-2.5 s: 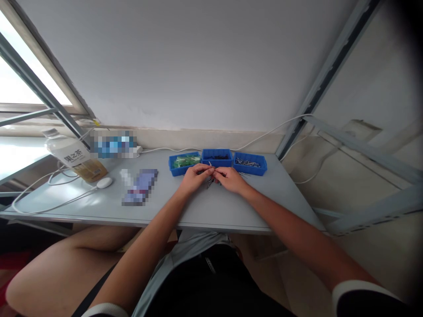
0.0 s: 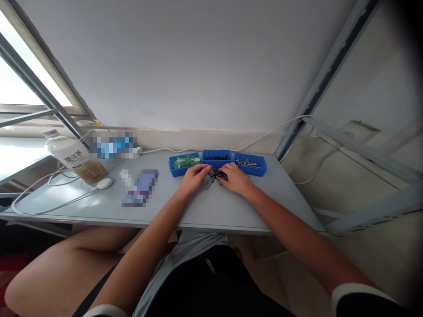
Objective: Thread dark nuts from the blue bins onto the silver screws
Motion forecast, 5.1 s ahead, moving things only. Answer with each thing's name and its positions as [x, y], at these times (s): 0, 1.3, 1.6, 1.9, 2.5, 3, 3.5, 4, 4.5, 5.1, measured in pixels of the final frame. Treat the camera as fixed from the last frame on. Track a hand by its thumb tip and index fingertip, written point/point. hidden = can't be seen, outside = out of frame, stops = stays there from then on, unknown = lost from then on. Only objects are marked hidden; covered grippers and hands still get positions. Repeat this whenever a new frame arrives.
left hand: [212, 167]/[213, 168] [212, 168]/[212, 167] [212, 169]/[212, 167] [212, 171]/[216, 168] [213, 173]/[207, 171] [215, 176]/[208, 169] [213, 171]/[212, 169] [215, 172]/[214, 169] [214, 171]/[213, 170] [215, 176]/[216, 172]
right hand: [218, 178]/[217, 172] [219, 171]/[216, 167] [217, 171]/[213, 170] [216, 171]/[213, 169] [214, 171]/[213, 168] [215, 170]/[215, 170] [213, 173]/[211, 174] [214, 173]/[213, 180] [213, 175]/[215, 182] [215, 174]/[209, 174]

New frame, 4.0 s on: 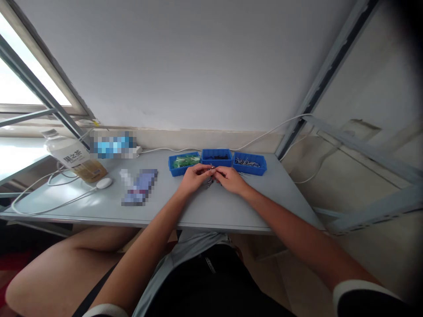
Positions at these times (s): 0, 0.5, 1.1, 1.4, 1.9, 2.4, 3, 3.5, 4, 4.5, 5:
right hand: [214, 172]/[213, 179] [213, 175]/[215, 182] [215, 173]/[209, 174] [213, 173]/[211, 179] [214, 172]/[211, 176] [213, 171]/[210, 173] [214, 173]/[212, 176] [216, 171]/[215, 176] [217, 177]/[221, 183] [214, 175]/[216, 181] [213, 172]/[211, 178]

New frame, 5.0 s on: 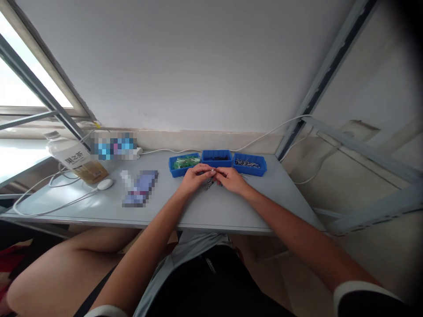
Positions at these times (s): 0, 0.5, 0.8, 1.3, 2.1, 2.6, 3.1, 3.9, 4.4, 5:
silver screw: [214, 170] [235, 153] [236, 152] hidden hidden hidden hidden hidden hidden hidden
left hand: [215, 174]/[214, 170] [213, 169]/[212, 168] [213, 168]/[212, 169] [211, 169]/[211, 171] [210, 169]/[211, 171] [212, 173]/[214, 174] [211, 173]/[213, 166] [211, 173]/[213, 169] [211, 170]/[212, 162] [214, 170]/[218, 165]
right hand: [213, 173]/[211, 178] [235, 153]/[232, 157] [236, 152]/[233, 156] [239, 152]/[235, 156] [217, 179]/[213, 176] [217, 176]/[213, 176] [218, 172]/[212, 169] [217, 174]/[212, 171] [217, 170]/[214, 156] [219, 169]/[217, 167]

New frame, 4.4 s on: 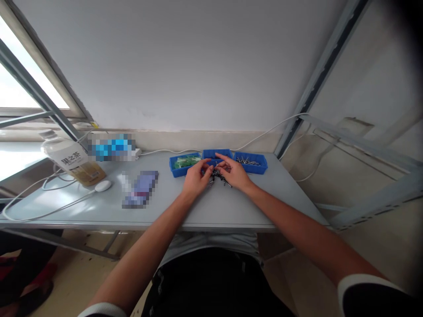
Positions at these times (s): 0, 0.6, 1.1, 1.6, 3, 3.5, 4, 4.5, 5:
left hand: [213, 168]/[213, 160] [215, 168]/[219, 163] [219, 169]/[218, 164] [216, 170]/[216, 163] [218, 170]/[217, 168] [220, 172]/[219, 169] [220, 174]/[220, 173] [217, 169]/[215, 167] [218, 171]/[218, 167]
right hand: [218, 168]/[215, 155] [221, 166]/[219, 165] [220, 167]/[215, 167] [220, 168]/[214, 168] [216, 171]/[214, 173] [219, 175]/[219, 178] [219, 175]/[219, 177] [216, 172]/[215, 175] [215, 170]/[214, 171]

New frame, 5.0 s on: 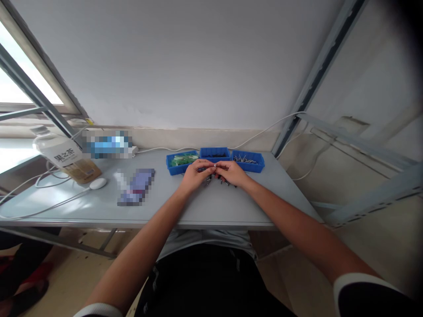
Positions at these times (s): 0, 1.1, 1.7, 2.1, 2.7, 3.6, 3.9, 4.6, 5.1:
right hand: [212, 169]/[211, 170] [220, 176]/[219, 174] [220, 172]/[218, 171] [218, 169]/[215, 168] [215, 166]/[215, 164] [214, 168]/[213, 166] [214, 169]/[213, 169] [213, 172]/[211, 171] [213, 171]/[211, 174]

